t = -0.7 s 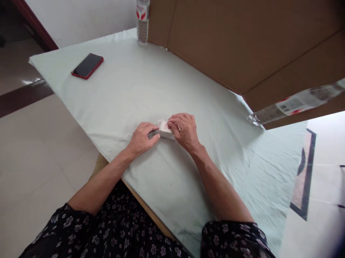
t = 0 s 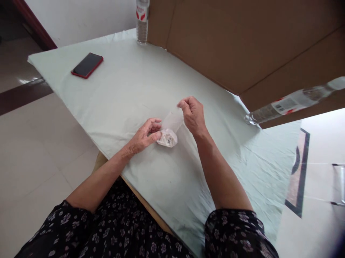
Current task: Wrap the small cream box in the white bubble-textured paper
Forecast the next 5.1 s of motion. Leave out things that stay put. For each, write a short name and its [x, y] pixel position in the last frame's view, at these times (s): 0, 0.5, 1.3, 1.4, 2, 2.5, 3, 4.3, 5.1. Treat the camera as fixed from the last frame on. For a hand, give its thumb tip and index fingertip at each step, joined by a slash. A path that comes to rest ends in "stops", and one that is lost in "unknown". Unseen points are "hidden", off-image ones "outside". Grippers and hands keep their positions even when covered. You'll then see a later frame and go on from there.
small cream box with red logo: [168, 139] [165, 143] [165, 143] [165, 143] [165, 143] [165, 143] [187, 134] [210, 141] [210, 141]
white bubble-textured paper: [170, 129] [167, 135] [170, 127] [173, 127] [170, 121] [167, 129] [167, 134] stops
left hand: [163, 134]/[162, 122] [161, 131]/[165, 125] [160, 136]/[156, 136] [151, 130]/[151, 132] [156, 129]/[154, 118] [154, 130]/[154, 130] [147, 140]/[149, 133] [149, 128]/[150, 119] [161, 145]/[162, 128]
right hand: [181, 102]/[179, 107] [166, 126]/[174, 128] [181, 121]/[183, 126] [186, 120]/[187, 125] [182, 124]/[184, 119] [171, 161]/[168, 160] [186, 140]/[187, 129] [165, 147]/[167, 132] [204, 143]/[206, 134]

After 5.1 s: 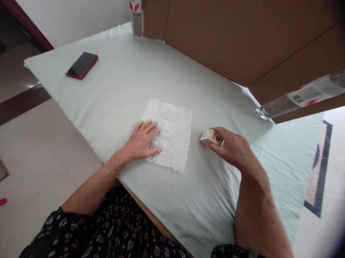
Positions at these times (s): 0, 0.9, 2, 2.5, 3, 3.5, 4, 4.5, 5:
small cream box with red logo: [212, 138] [163, 133] [163, 133] [165, 132] [164, 132] [164, 134] [164, 135] [163, 135] [157, 134]
white bubble-textured paper: [168, 134] [168, 134] [163, 132] [166, 121] stops
left hand: [158, 145]/[159, 127] [160, 149]/[158, 122] [149, 154]/[154, 153] [157, 134]/[158, 135] [162, 130]/[159, 133] [162, 132]/[158, 135] [162, 132]/[159, 133] [162, 131]/[160, 129] [151, 131]/[152, 122]
right hand: [205, 140]/[207, 131] [166, 139]/[164, 128] [163, 138]/[162, 128] [171, 136]/[168, 125] [166, 131]/[173, 135] [166, 132]/[174, 136] [167, 132]/[172, 135] [176, 126]/[175, 129] [163, 138]/[160, 138]

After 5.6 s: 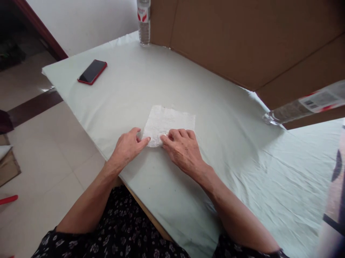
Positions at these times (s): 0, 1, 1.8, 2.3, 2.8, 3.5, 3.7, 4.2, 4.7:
white bubble-textured paper: [170, 125] [171, 125] [173, 124] [178, 125] [179, 129] stops
left hand: [147, 137]/[140, 130] [156, 135]/[150, 138] [159, 132]/[158, 133] [163, 138]/[169, 135] [169, 139]/[172, 141] [169, 141]/[173, 142] stops
right hand: [167, 141]/[165, 141] [165, 141]/[163, 141] [166, 143]/[163, 141] [176, 147]/[172, 150] [194, 136]/[192, 137] [180, 138]/[194, 126] [180, 139]/[191, 124] [180, 139]/[190, 123] [176, 134]/[188, 120]

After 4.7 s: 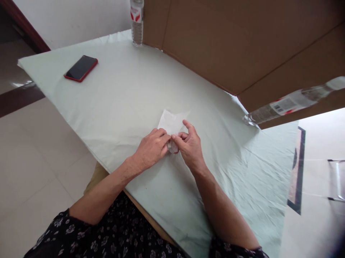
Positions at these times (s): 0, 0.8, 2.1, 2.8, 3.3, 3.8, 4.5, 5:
white bubble-textured paper: [172, 128] [168, 127] [170, 134] [167, 149] [166, 140] [168, 134] stops
left hand: [164, 142]/[169, 142] [165, 141]/[166, 142] [164, 139]/[162, 132] [159, 149]/[164, 140] [165, 134]/[160, 137] [170, 139]/[169, 126] [167, 141]/[164, 121] [168, 140]/[165, 120]
right hand: [172, 134]/[181, 120] [179, 138]/[176, 122] [172, 126]/[168, 127] [167, 154]/[162, 143] [169, 133]/[166, 135] [168, 137]/[169, 123] [162, 145]/[168, 123] [168, 140]/[175, 120]

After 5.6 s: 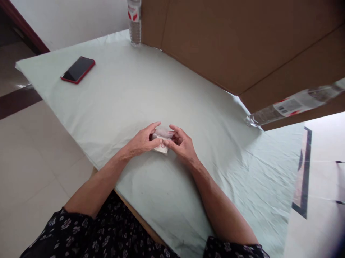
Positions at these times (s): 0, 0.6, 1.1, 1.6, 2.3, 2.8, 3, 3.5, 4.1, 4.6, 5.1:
small cream box with red logo: [161, 145] [162, 144] [157, 142] [158, 143] [159, 143] [161, 140] [161, 139] [160, 139] [161, 144] [154, 154] [154, 152]
left hand: [161, 140]/[161, 123] [163, 142]/[162, 126] [159, 136]/[160, 137] [155, 138]/[158, 137] [150, 133]/[156, 124] [155, 138]/[159, 123] [155, 137]/[158, 123] [156, 139]/[161, 128] [162, 145]/[163, 124] [162, 139]/[163, 128] [156, 128]/[160, 126]
right hand: [164, 141]/[166, 126] [163, 127]/[163, 126] [160, 134]/[157, 136] [161, 145]/[157, 144] [159, 152]/[167, 124] [158, 148]/[165, 127] [157, 147]/[163, 128] [162, 142]/[160, 137] [169, 127]/[165, 129] [183, 105]/[180, 109] [158, 133]/[157, 135]

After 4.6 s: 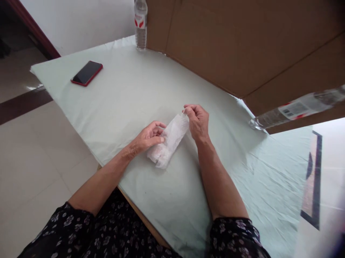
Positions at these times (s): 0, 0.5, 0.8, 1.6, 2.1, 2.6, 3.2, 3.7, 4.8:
small cream box with red logo: [158, 154] [158, 153] [158, 153] [161, 144] [162, 138] stops
white bubble-textured paper: [169, 140] [164, 141] [168, 133] [166, 133] [163, 125] [163, 127] [162, 128] [160, 138] [160, 138]
left hand: [166, 140]/[167, 129] [161, 129]/[164, 128] [159, 128]/[159, 122] [147, 125]/[147, 127] [139, 122]/[140, 115] [150, 130]/[155, 123] [150, 135]/[154, 128] [149, 150]/[152, 143] [152, 156]/[153, 135]
right hand: [186, 108]/[184, 111] [162, 134]/[161, 136] [180, 123]/[184, 131] [183, 125]/[180, 113] [187, 118]/[184, 111] [176, 123]/[172, 123] [175, 141]/[169, 137] [173, 156]/[169, 154] [207, 136]/[213, 127]

